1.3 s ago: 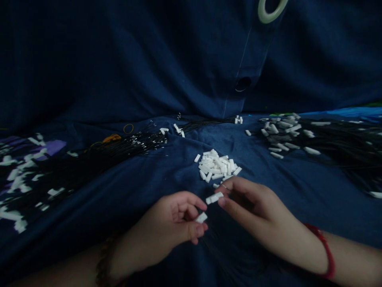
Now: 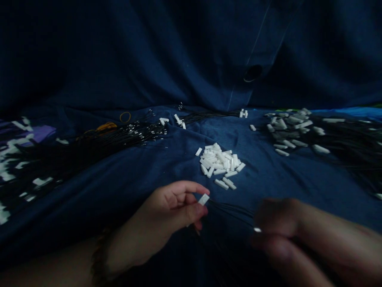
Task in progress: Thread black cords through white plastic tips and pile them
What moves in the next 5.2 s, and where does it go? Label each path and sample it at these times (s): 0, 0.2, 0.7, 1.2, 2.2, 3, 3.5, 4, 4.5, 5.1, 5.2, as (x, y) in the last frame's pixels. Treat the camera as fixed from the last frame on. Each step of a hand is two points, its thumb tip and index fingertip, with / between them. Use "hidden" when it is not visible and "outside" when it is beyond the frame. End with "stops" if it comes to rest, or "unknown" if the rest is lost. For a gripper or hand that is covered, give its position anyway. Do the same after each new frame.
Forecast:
white plastic tip with black cords: (204, 200) (205, 201) (205, 201) (204, 201) (203, 201) (204, 203) (200, 215) (202, 209) (208, 212) stops
left hand: (207, 205)/(208, 194) (207, 205)/(210, 198) (208, 206)/(211, 198) (208, 206)/(210, 198) (209, 207)/(207, 202) (210, 211)/(210, 205) (213, 229)/(211, 201) (212, 222)/(207, 213) (217, 227)/(211, 216) (223, 232)/(213, 217) (221, 229)/(213, 215)
right hand: (254, 225)/(251, 239) (232, 217)/(224, 223) (227, 212)/(224, 222) (223, 210)/(221, 220) (224, 208)/(216, 208) (220, 213)/(216, 208) (254, 165)/(248, 171) (232, 199)/(226, 211) (228, 198)/(221, 208) (222, 206)/(219, 206) (222, 204)/(218, 205)

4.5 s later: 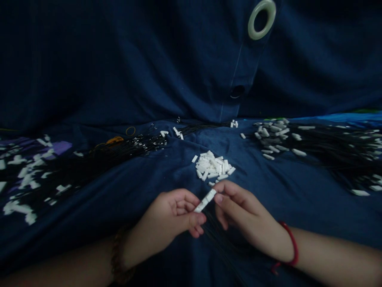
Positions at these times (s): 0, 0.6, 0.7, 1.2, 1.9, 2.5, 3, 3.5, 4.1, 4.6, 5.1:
white plastic tip with black cords: (201, 207) (200, 209) (200, 207) (202, 202) (201, 202) (191, 191) (195, 195) (189, 191) (191, 195) stops
left hand: (207, 219)/(203, 211) (211, 221)/(205, 211) (209, 218)/(204, 210) (203, 201)/(206, 205) (203, 201)/(206, 204) (193, 192)/(197, 198) (195, 194)/(200, 194) (192, 189)/(199, 193) (195, 194)/(205, 202) (194, 195)/(202, 202) (192, 192)/(198, 199)
right hand: (214, 194)/(211, 203) (211, 200)/(209, 202) (211, 199)/(209, 202) (209, 196)/(208, 202) (205, 201)/(204, 206) (217, 192)/(212, 196) (221, 199)/(227, 208) (219, 189)/(214, 191) (208, 193)/(203, 205) (221, 208)/(212, 199) (210, 229)/(205, 239)

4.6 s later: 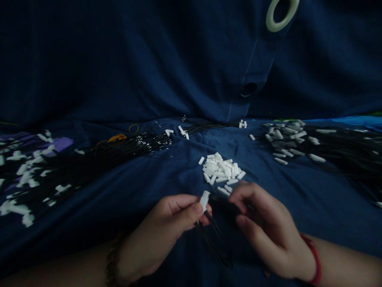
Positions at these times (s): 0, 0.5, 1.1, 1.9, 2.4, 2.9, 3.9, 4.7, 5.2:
white plastic tip with black cords: (204, 203) (202, 201) (202, 200) (203, 202) (204, 201) (205, 201) (205, 201) (204, 200) (198, 193)
left hand: (205, 203)/(214, 211) (202, 200)/(209, 208) (204, 200)/(210, 202) (205, 203)/(210, 205) (205, 204)/(212, 205) (206, 205)/(211, 205) (207, 204)/(214, 205) (206, 201)/(211, 205) (199, 194)/(206, 199)
right hand: (236, 220)/(226, 210) (224, 245)/(217, 254) (256, 233)/(242, 237) unknown

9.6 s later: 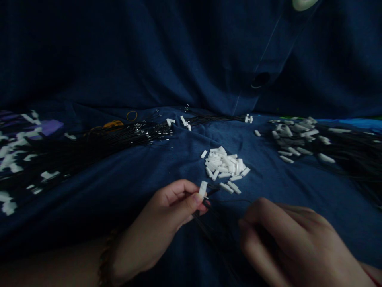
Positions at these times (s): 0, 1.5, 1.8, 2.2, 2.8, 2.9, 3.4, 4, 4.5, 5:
left hand: (204, 192)/(207, 200) (206, 197)/(211, 205) (207, 199)/(211, 208) (207, 198)/(209, 205) (201, 191)/(206, 195) (201, 191)/(206, 194) (201, 191)/(206, 195) (201, 191)/(205, 197) stops
right hand: (249, 226)/(252, 242) (221, 213)/(221, 216) (218, 212)/(216, 213) (220, 210)/(216, 211) (241, 253)/(235, 275) (239, 254)/(232, 278) (239, 245)/(242, 273) (232, 255)/(221, 273) (231, 221)/(229, 239) (233, 258)/(218, 263)

